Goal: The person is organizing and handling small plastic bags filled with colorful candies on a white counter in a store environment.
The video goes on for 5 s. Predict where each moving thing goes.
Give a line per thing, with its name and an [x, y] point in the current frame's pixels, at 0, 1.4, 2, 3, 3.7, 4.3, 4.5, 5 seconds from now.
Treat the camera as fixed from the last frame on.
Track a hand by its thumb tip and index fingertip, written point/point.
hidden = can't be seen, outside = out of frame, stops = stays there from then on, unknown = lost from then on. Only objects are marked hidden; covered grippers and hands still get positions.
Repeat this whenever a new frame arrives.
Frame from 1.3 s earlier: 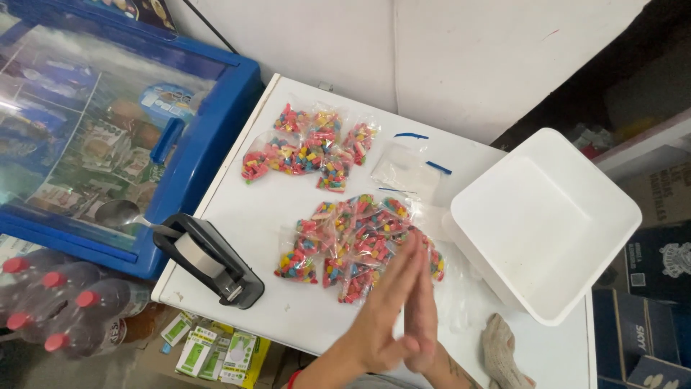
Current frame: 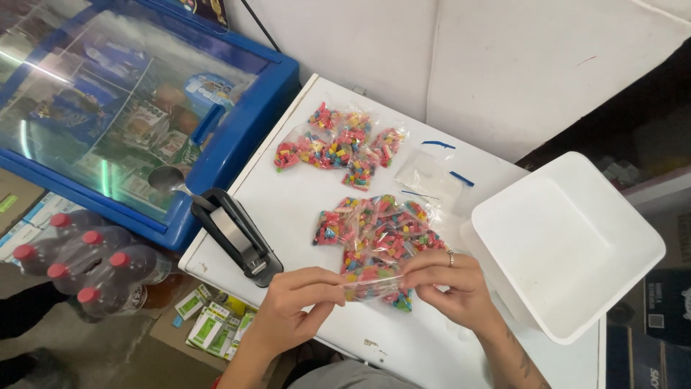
small clear bag of colorful candies: [373, 283] [342, 302] [267, 319] [266, 312] [372, 300] [422, 263] [415, 257] [412, 254]
left hand: [335, 290]/[343, 302] [309, 294]/[324, 289] [256, 305]/[265, 307] [255, 297]/[263, 302] [348, 289]/[357, 269] [408, 246]/[424, 237] [404, 234]/[402, 256] [408, 230]/[418, 242]
right hand: [415, 274]/[401, 286] [383, 280]/[379, 274] [244, 257]/[256, 265] [284, 267]/[288, 266] [397, 290]/[414, 242] [443, 240]/[455, 189] [444, 232]/[457, 193] [421, 239]/[424, 240]

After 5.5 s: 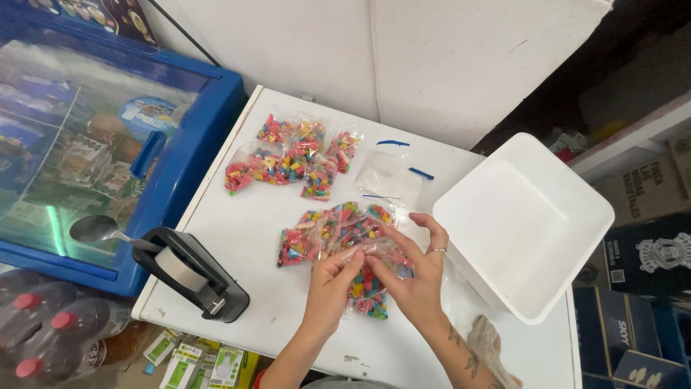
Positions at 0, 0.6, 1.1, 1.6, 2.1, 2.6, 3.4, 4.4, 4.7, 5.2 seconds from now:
small clear bag of colorful candies: [367, 276] [367, 282] [361, 277] [384, 277] [378, 202] [369, 194] [365, 194] [356, 263] [315, 325] [306, 331]
left hand: [363, 252]/[379, 248] [366, 262]/[376, 279] [356, 253]/[372, 250] [372, 271]/[376, 264] [368, 197]/[368, 194] [357, 216]/[359, 213] [358, 210]/[358, 205] [334, 250]/[341, 237] [296, 308]/[308, 299] [288, 317]/[292, 319]
right hand: [372, 254]/[381, 234] [369, 254]/[375, 257] [380, 251]/[373, 247] [411, 270]/[404, 262] [397, 197]/[394, 194] [388, 205]/[385, 201] [381, 205]/[380, 204] [380, 239]/[370, 240] [343, 298]/[333, 288] [328, 307]/[319, 308]

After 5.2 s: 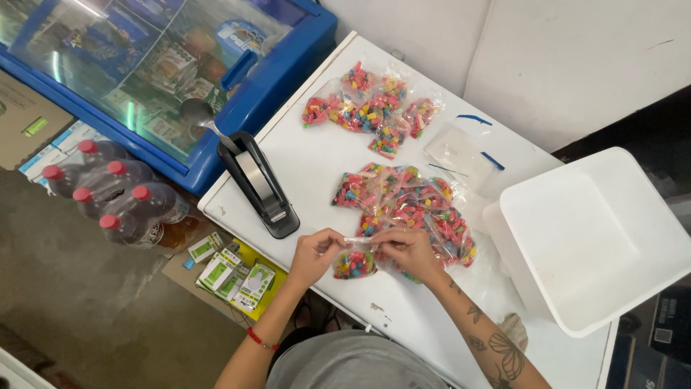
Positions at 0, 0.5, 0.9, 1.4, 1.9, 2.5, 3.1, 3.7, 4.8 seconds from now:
small clear bag of colorful candies: [354, 261] [355, 259] [356, 257] [359, 259] [357, 264] [292, 280] [269, 252] [266, 255] [375, 253]
left hand: [340, 244]/[344, 247] [350, 243]/[343, 243] [348, 246]/[349, 238] [354, 258]/[355, 233] [352, 252]/[358, 248] [288, 261]/[302, 261] [267, 236]/[261, 212] [267, 244]/[255, 217] [358, 247]/[354, 222]
right hand: [379, 247]/[372, 244] [370, 246]/[375, 244] [365, 243]/[360, 241] [372, 250]/[368, 247] [376, 251]/[373, 249] [304, 215]/[302, 213] [261, 209]/[274, 215] [298, 216]/[303, 217] [370, 250]/[386, 229]

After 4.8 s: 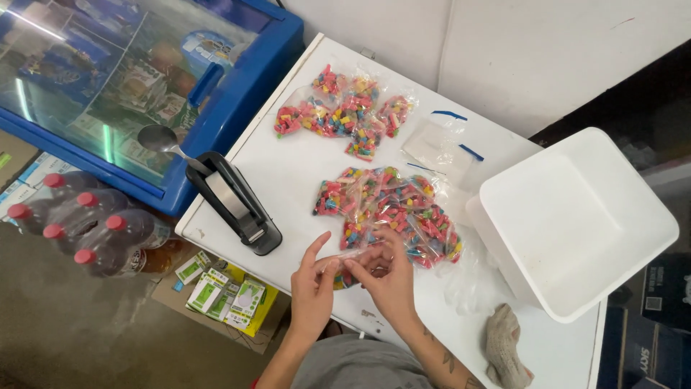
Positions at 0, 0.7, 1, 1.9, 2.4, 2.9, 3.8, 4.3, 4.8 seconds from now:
small clear bag of colorful candies: [348, 270] [377, 263] [384, 261] [441, 196] stops
small clear bag of colorful candies: [363, 145] [363, 145] [363, 145] [363, 145] [368, 141] [409, 177] [441, 207] [430, 214] [405, 233]
left hand: [337, 259]/[332, 233] [377, 262]/[369, 221] [400, 267]/[388, 220] [362, 262]/[362, 242] [367, 193]/[371, 177] [410, 159]/[404, 147] [426, 179]/[422, 170] [434, 200]/[433, 191] [397, 212]/[399, 202]
right hand: [350, 261]/[365, 237] [388, 255]/[390, 254] [399, 248]/[400, 256] [444, 199]/[449, 197] [373, 124]/[381, 120] [427, 148]/[428, 145] [471, 199]/[470, 194] [466, 199]/[457, 193] [424, 213]/[423, 203]

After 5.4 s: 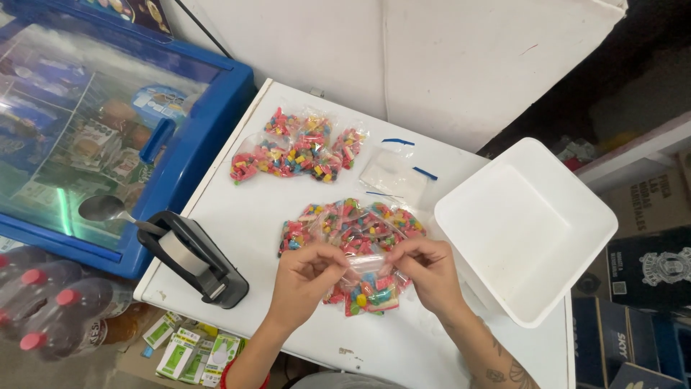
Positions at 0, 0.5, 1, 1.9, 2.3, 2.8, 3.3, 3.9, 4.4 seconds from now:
small clear bag of colorful candies: [370, 289] [368, 283] [364, 279] [260, 340] [236, 327] [235, 322] [286, 312] [343, 293] [355, 289]
left hand: [344, 263]/[348, 267] [353, 269]/[351, 272] [347, 269]/[344, 249] [241, 341]/[247, 332] [217, 318]/[219, 320] [217, 317]/[219, 317] [268, 301]/[274, 301] [332, 282]/[334, 285] [348, 282]/[352, 283]
right hand: [394, 257]/[387, 261] [400, 258]/[391, 262] [389, 265]/[391, 250] [274, 285]/[269, 287] [192, 288]/[206, 288] [226, 295]/[236, 293] [284, 310]/[286, 310] [345, 283]/[369, 254] [360, 275]/[358, 267]

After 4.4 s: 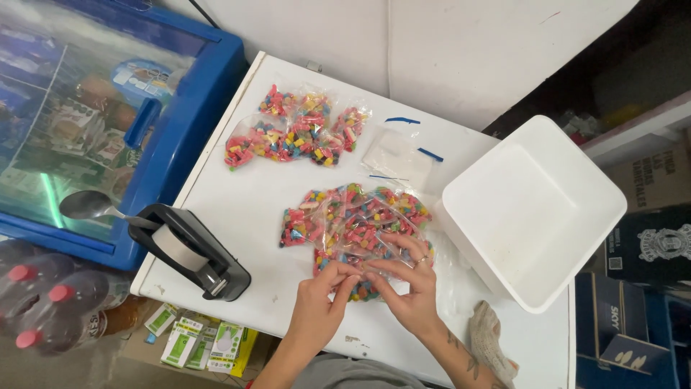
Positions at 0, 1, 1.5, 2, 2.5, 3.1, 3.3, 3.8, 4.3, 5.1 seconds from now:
small clear bag of colorful candies: [362, 284] [377, 269] [377, 266] [372, 177] [373, 184] [374, 191] stops
small clear bag of candies with yellow and black pieces: [325, 151] [325, 151] [325, 151] [325, 151] [329, 146] [369, 244] [372, 258] [365, 269] [373, 287] [380, 274]
left hand: [355, 278]/[359, 278] [361, 262]/[362, 266] [365, 260]/[369, 260] [338, 228]/[335, 213] [315, 190]/[311, 175] [363, 224]/[369, 221] [367, 249]/[369, 232] [349, 266]/[354, 254] [338, 290]/[346, 304] [364, 279]/[377, 261]
right hand: [369, 272]/[366, 265] [383, 262]/[370, 243] [376, 265]/[370, 260] [376, 184]/[378, 185] [334, 144]/[335, 146] [384, 233]/[385, 224] [391, 236]/[385, 234] [394, 250]/[389, 243] [412, 268]/[408, 283] [424, 265]/[418, 284]

